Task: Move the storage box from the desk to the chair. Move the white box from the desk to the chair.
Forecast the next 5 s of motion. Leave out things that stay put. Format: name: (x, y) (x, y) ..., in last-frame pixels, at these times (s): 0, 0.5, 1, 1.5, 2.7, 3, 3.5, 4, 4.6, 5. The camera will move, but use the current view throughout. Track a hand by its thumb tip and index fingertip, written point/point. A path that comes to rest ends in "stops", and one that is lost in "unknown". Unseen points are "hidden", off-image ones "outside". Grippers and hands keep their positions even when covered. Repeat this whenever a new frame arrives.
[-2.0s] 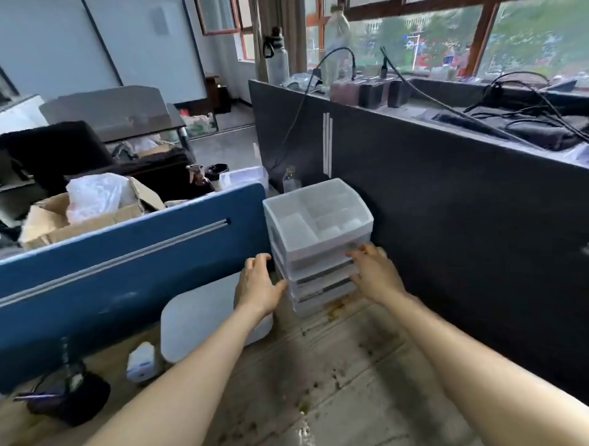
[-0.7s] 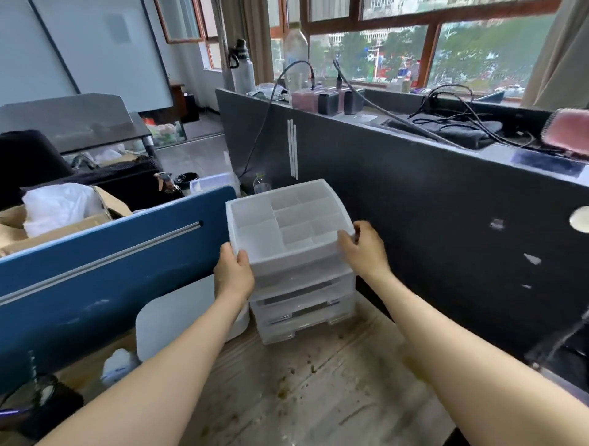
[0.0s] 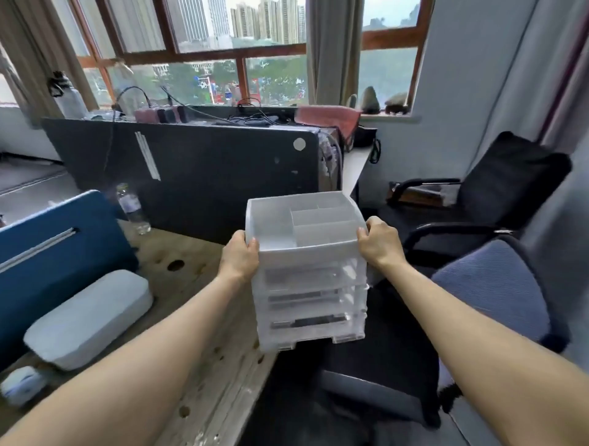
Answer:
translucent plastic drawer storage box: (306, 269) (405, 268) (391, 272) (386, 277) stops
flat white rounded box: (89, 317) (89, 317) (89, 317) (89, 317) (89, 317) (89, 317) (89, 317) (89, 317) (101, 298) (179, 271)
left hand: (251, 235)/(253, 243) (372, 237)/(372, 236) (367, 262)/(370, 252) (360, 276)/(356, 269) (349, 253)/(343, 249) (289, 273)/(283, 268) (113, 332)/(105, 333) (59, 346)/(32, 364) (78, 335)/(52, 340) (153, 307)/(120, 295)
right hand: (363, 226)/(365, 235) (465, 251)/(462, 252) (426, 276)/(428, 269) (416, 287)/(417, 278) (389, 260)/(392, 251) (329, 266)/(330, 257) (180, 293)/(188, 286) (124, 296)/(150, 278) (138, 290)/(152, 275) (212, 283)/(222, 258)

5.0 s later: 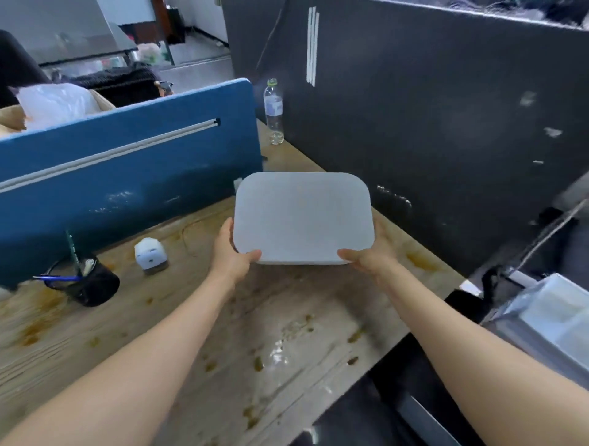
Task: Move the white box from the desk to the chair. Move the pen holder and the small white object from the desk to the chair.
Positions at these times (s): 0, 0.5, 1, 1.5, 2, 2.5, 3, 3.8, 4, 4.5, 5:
flat white rounded box: (303, 218) (530, 355) (532, 383) (471, 355) (467, 358) (468, 364) stops
black mesh pen holder with pens: (83, 280) (83, 280) (83, 280) (83, 280) (83, 280) (83, 280) (83, 280) (83, 280) (83, 280) (81, 278) (99, 276)
small white gadget: (150, 254) (150, 254) (150, 254) (150, 254) (150, 254) (150, 254) (150, 254) (150, 254) (150, 254) (147, 255) (179, 250)
left hand: (263, 249)/(236, 219) (464, 372)/(440, 317) (480, 369)/(485, 344) (430, 349)/(425, 327) (439, 343)/(435, 335) (479, 364)/(469, 344) (314, 338)/(304, 322) (3, 343)/outside (28, 314)/(18, 303) (78, 290)/(80, 276) (100, 285)/(99, 281)
right hand: (334, 249)/(356, 221) (566, 427)/outside outside/(575, 442) (492, 406)/(514, 405) (484, 407)/(499, 401) (528, 396)/(543, 376) (392, 340)/(402, 314) (124, 301)/(138, 276) (134, 270)/(143, 250) (152, 262)/(136, 240) (179, 260)/(171, 235)

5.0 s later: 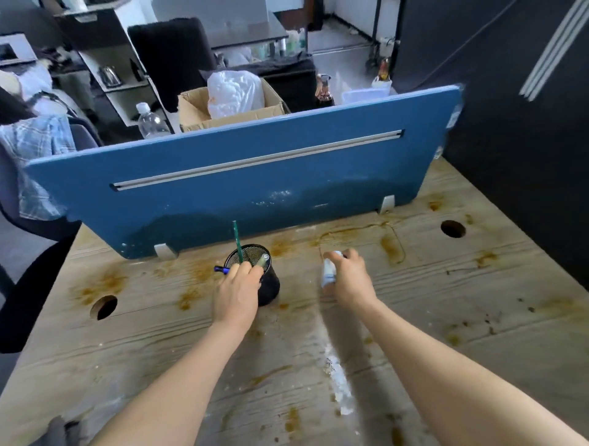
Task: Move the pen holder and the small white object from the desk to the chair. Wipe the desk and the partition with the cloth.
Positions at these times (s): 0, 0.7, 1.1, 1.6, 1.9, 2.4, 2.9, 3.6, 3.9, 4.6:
black mesh pen holder with pens: (254, 274) outside outside outside outside outside outside outside hidden hidden
small white gadget: (330, 269) outside outside outside outside outside outside outside outside hidden
left hand: (257, 286)/(256, 281) outside outside outside outside outside outside outside outside outside
right hand: (330, 282)/(325, 251) outside outside outside outside outside outside outside outside outside

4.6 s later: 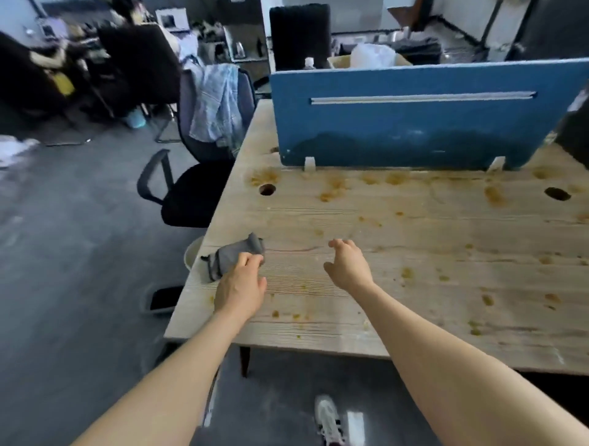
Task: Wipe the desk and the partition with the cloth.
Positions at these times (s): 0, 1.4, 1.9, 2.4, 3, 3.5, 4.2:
dark gray cloth: (230, 257) (364, 200) outside outside outside outside outside
left hand: (265, 271)/(262, 252) (362, 218)/(371, 186) outside outside (572, 195)/(562, 190) (531, 184)/(520, 174) (530, 184)/(517, 173)
right hand: (332, 261)/(332, 239) (367, 198)/(373, 197) outside outside outside outside (576, 179)/(584, 167)

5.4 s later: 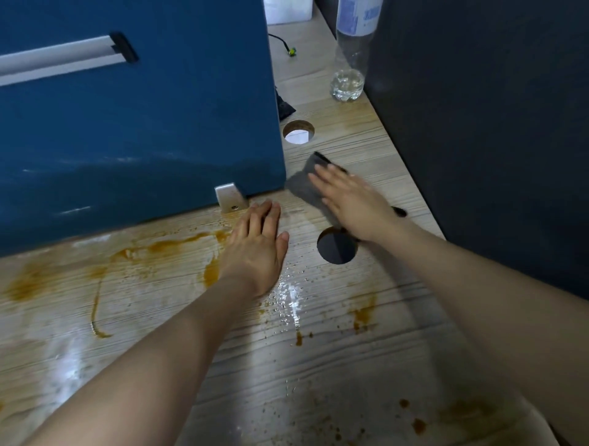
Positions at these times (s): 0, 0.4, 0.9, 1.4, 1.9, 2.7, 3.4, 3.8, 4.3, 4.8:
dark gray cloth: (315, 184) (309, 161) (349, 171) (342, 176) (363, 171) (285, 210) (295, 268) (332, 285) (356, 288) (358, 275)
left hand: (285, 228)/(274, 199) (285, 228)/(274, 199) (284, 229)/(273, 200) (283, 227)/(273, 198) (283, 228)/(273, 198) (267, 289)/(250, 251) stops
right hand: (325, 191)/(313, 164) (301, 172)/(299, 142) (344, 185)/(347, 152) (338, 192)/(343, 159) (365, 187)/(368, 154) (287, 227)/(285, 193) (298, 288)/(290, 246) (331, 304)/(335, 258) (351, 309)/(361, 264) (353, 295)/(364, 252)

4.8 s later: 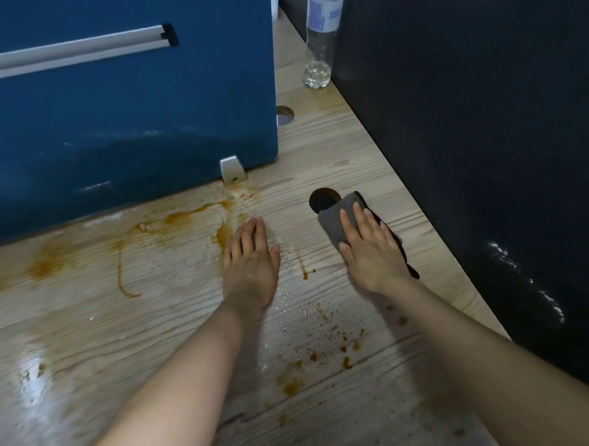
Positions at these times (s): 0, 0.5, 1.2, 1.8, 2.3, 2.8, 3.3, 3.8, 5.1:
dark gray cloth: (345, 221) (320, 166) (369, 201) (317, 249) (291, 222) (288, 216) (291, 228) (353, 243) (342, 281)
left hand: (273, 239)/(255, 213) (273, 239)/(254, 212) (273, 241)/(255, 213) (273, 239)/(255, 212) (274, 240)/(256, 213) (273, 240)/(256, 213) (273, 243)/(256, 217) (293, 292)/(282, 256) (294, 292)/(283, 257)
right hand: (343, 236)/(348, 202) (326, 180)/(319, 153) (376, 217)/(371, 184) (321, 269)/(318, 232) (292, 239)/(286, 204) (290, 234)/(283, 199) (293, 250)/(286, 215) (351, 262)/(354, 228) (336, 307)/(339, 265)

